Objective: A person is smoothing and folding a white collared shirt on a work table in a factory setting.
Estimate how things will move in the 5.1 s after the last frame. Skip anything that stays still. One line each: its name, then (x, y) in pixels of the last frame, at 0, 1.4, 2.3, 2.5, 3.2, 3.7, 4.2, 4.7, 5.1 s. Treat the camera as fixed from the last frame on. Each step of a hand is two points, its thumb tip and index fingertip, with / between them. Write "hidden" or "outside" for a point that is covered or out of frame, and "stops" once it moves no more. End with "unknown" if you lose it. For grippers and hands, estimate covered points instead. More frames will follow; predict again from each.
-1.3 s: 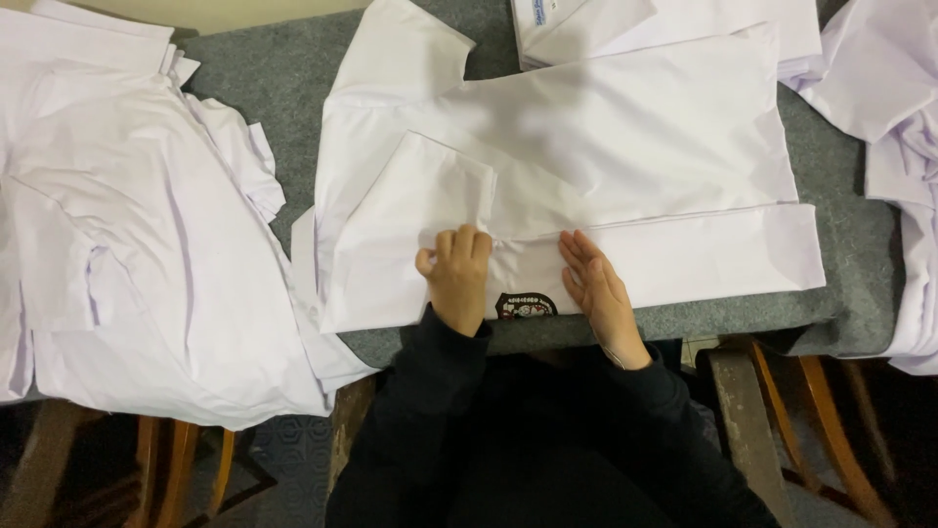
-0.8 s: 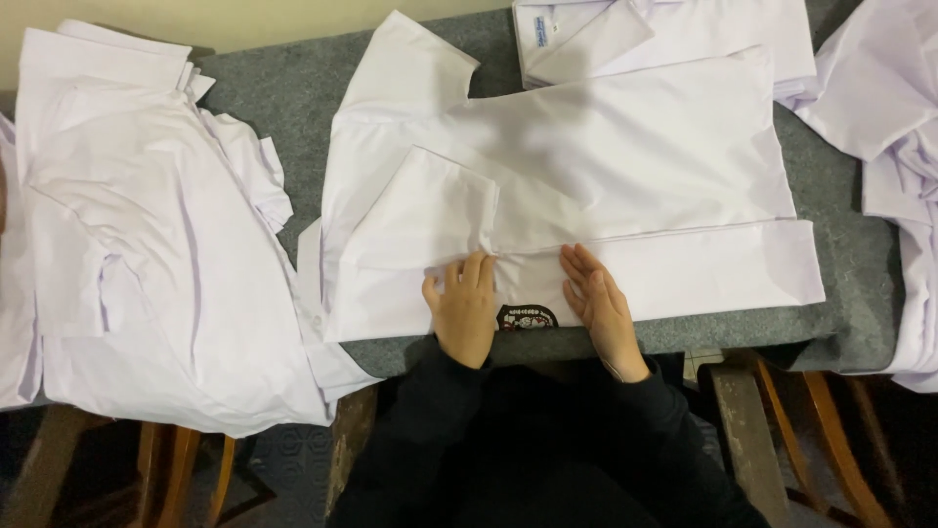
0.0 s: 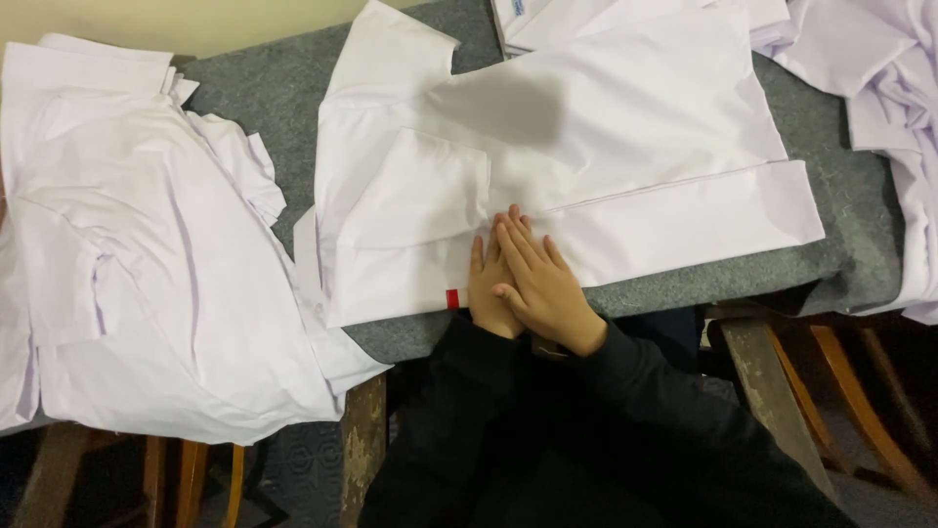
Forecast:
left hand: (536, 275)/(526, 220) (447, 285)/(428, 245) (334, 309)/(336, 301) (352, 313)/(338, 318) (350, 333)/(338, 330) (332, 340)/(339, 329) (344, 323)/(338, 338) (334, 309)/(333, 324) (329, 301)/(325, 319)
right hand: (484, 292)/(498, 224) (723, 215)/(757, 167) (721, 221)/(754, 172) (721, 223)/(753, 175) stops

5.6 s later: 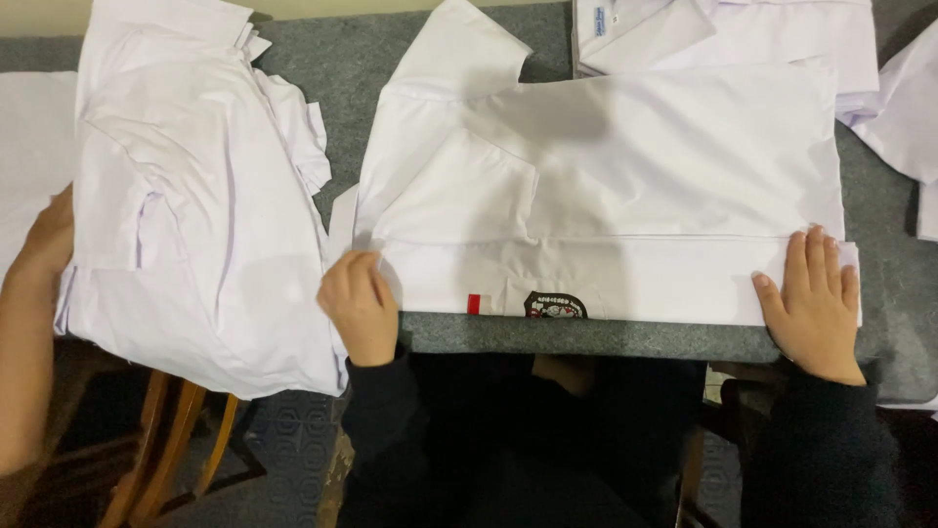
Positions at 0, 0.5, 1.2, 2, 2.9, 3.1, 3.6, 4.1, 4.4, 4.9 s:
white collared shirt with black crest: (595, 189) (593, 191) (595, 186) (592, 186) (595, 181) (596, 186) (617, 186) (610, 183) (604, 184) (596, 185)
left hand: (364, 268)/(373, 257) (385, 259)/(376, 232) (473, 233)/(448, 202) (473, 242)/(452, 201) (466, 244)/(452, 213) (409, 206)/(399, 186) (441, 164)/(439, 154) (397, 171)/(430, 187) (387, 204)/(411, 216) (404, 242)/(404, 221)
right hand: (760, 277)/(800, 234) (768, 278)/(797, 231) (452, 245)/(438, 202) (438, 196)/(433, 157) (496, 107)/(500, 69) (558, 139)/(570, 135) (527, 186)/(552, 153) (524, 187)/(531, 173) (507, 253)/(508, 262) (507, 279)/(497, 280)

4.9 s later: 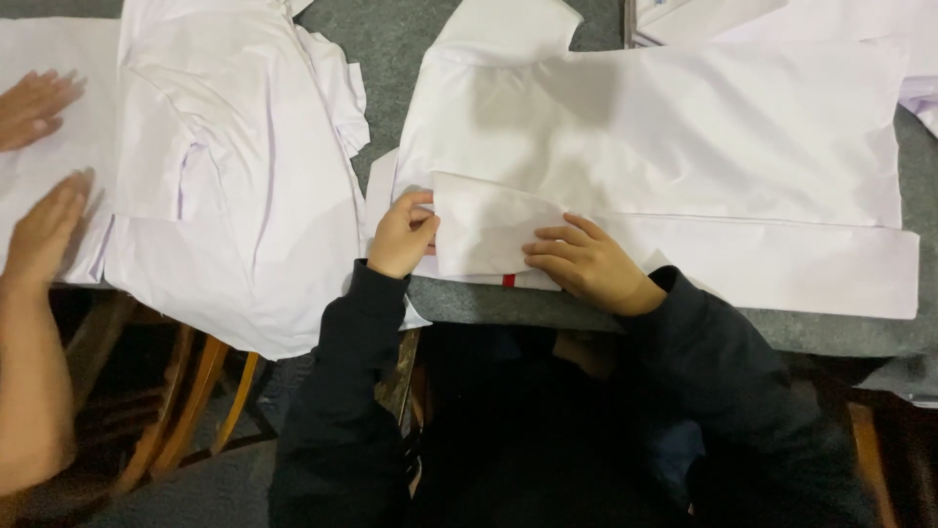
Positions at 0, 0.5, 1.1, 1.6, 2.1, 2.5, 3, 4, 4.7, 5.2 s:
left hand: (435, 219)/(435, 199) (432, 185)/(416, 158) (433, 179)/(409, 154) (435, 182)/(413, 156) (432, 182)/(418, 157) (453, 186)/(448, 165) (491, 225)/(466, 180) (400, 245)/(379, 253) (412, 209)/(408, 204) (447, 203)/(419, 178)
right hand: (540, 261)/(530, 261) (541, 267)/(529, 266) (583, 217)/(583, 209) (577, 220)/(574, 201) (566, 219)/(571, 211) (575, 201)/(582, 174) (493, 257)/(509, 200) stops

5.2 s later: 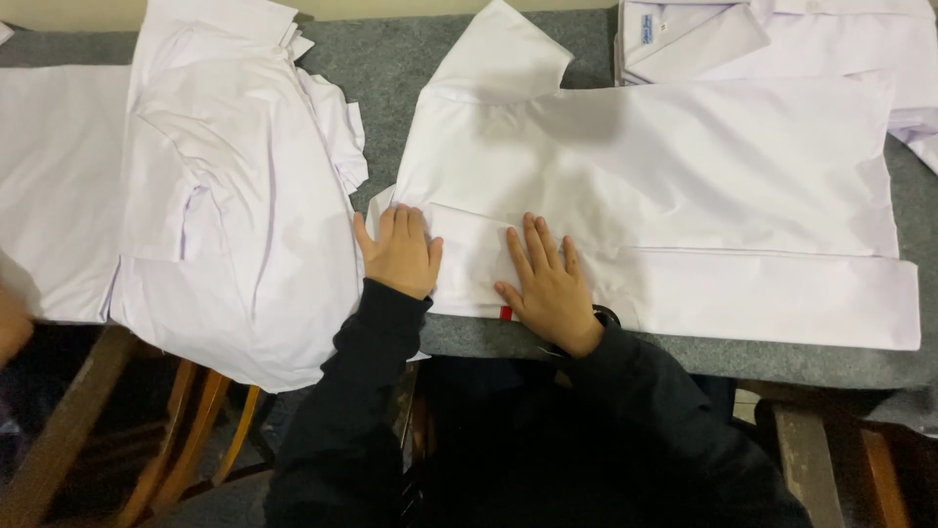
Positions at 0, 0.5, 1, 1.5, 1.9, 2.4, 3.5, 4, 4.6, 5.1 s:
white collared shirt with black crest: (638, 202) (639, 204) (644, 204) (646, 211) (633, 213) (634, 232) (624, 230) stops
left hand: (443, 235)/(416, 211) (430, 206)/(416, 191) (480, 254)/(465, 211) (476, 302)/(476, 246) (433, 318)/(459, 287) (402, 319)/(437, 305) (413, 117)/(401, 131) (418, 123)/(405, 132) (432, 114)/(416, 115) (423, 107)/(411, 120)
right hand: (495, 284)/(508, 231) (497, 284)/(509, 231) (498, 286)/(513, 232) (700, 301)/(713, 240) (856, 357)/(846, 323) (884, 397)/(837, 355) (903, 116)/(900, 133) (887, 123)/(903, 138) (890, 109)/(895, 120) (888, 115)/(901, 128)

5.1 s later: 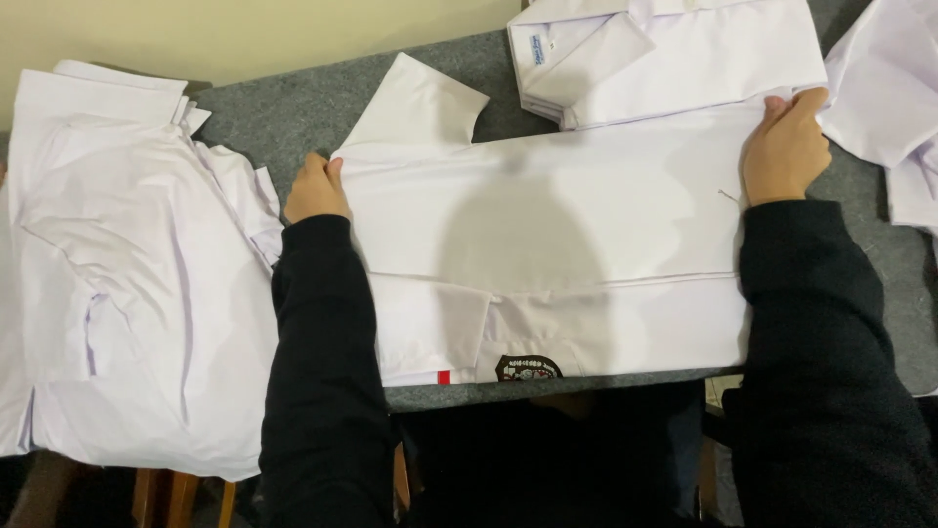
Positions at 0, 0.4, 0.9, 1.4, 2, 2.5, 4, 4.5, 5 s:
white collared shirt with black crest: (557, 249) (549, 249) (544, 251) (551, 250) (552, 254) (552, 253) (560, 263) (560, 284) (562, 285)
left hand: (334, 160)/(324, 174) (325, 158)/(319, 168) (325, 215)/(308, 228) (339, 159)/(333, 176) (377, 173)/(376, 181) (350, 158)/(327, 165) (315, 186)/(315, 189) (307, 255)/(305, 257) (328, 279)/(322, 277)
right hand: (780, 98)/(794, 108) (780, 99)/(795, 108) (777, 103)/(793, 109) (776, 102)/(792, 108) (775, 104)/(791, 114) (778, 102)/(793, 111) (817, 148)/(817, 154) (838, 225)/(829, 220) (834, 247)/(808, 243)

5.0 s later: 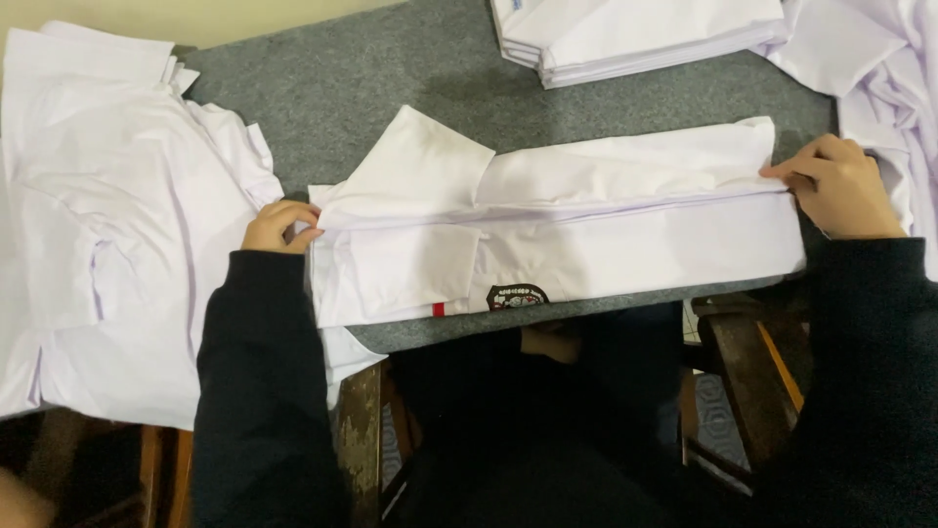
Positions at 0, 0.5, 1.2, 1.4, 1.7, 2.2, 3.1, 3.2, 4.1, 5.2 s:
left hand: (321, 231)/(315, 228) (308, 175)/(315, 176) (319, 195)/(315, 193) (319, 193)/(313, 193) (313, 194)/(307, 189) (418, 212)/(412, 176) (375, 154)/(357, 134) (373, 163)/(355, 148) (327, 259)/(335, 254) (310, 195)/(314, 190)
right hand: (794, 173)/(770, 171) (743, 113)/(728, 108) (733, 118)/(767, 115) (741, 110)/(767, 107) (731, 121)/(771, 96) (557, 210)/(560, 161) (701, 159)/(728, 121) (701, 157)/(728, 121) (699, 156)/(722, 122) (704, 157)/(703, 130)

